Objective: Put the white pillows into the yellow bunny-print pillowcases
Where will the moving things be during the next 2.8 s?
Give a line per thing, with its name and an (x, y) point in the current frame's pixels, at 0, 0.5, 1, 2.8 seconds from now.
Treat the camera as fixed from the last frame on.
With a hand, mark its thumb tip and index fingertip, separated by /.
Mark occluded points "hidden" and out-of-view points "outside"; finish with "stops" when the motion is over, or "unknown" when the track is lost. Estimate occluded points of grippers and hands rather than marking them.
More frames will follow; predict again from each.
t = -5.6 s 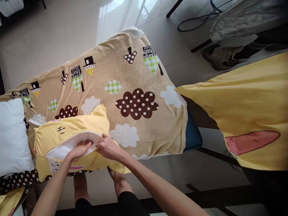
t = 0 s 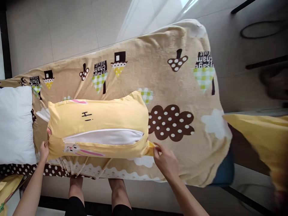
yellow bunny-print pillowcase: (98, 127) (96, 125) (81, 141) (81, 143)
white pillow: (104, 137) (102, 130) (87, 150) (85, 151)
left hand: (48, 141)/(47, 145) (51, 130)/(54, 132) (42, 155)/(43, 154) (110, 130)/(111, 123)
right hand: (153, 146)/(150, 144) (135, 124)/(137, 122) (125, 140)/(126, 140) (124, 127)/(118, 122)

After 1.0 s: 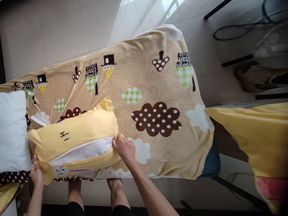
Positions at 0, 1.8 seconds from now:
left hand: (38, 160)/(38, 159) (103, 130)/(104, 123)
right hand: (118, 139)/(119, 139) (115, 126)/(110, 122)

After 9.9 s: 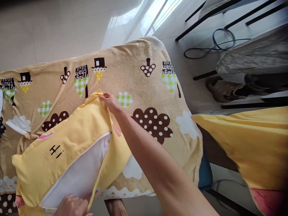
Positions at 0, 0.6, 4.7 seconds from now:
yellow bunny-print pillowcase: (70, 157) (73, 160) (76, 158)
white pillow: (79, 174) (87, 173) (85, 180)
left hand: (86, 206)/(85, 211) (103, 144)/(105, 145) (123, 161)/(134, 159)
right hand: (100, 96)/(100, 96) (107, 165)/(107, 159) (145, 162)/(140, 153)

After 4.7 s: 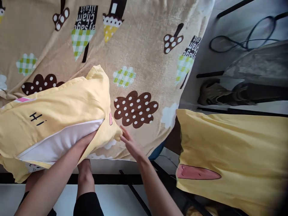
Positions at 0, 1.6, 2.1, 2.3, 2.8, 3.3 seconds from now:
yellow bunny-print pillowcase: (56, 123) hidden (48, 119) (49, 118) (26, 129) (25, 132)
white pillow: (61, 142) hidden (30, 128) (38, 133) (22, 145) (15, 139)

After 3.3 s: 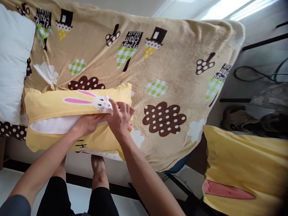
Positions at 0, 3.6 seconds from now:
white pillow: (65, 124) (72, 127)
left hand: (96, 121)/(104, 115) (111, 128)/(111, 126)
right hand: (111, 111)/(108, 100) (128, 118)/(122, 111)

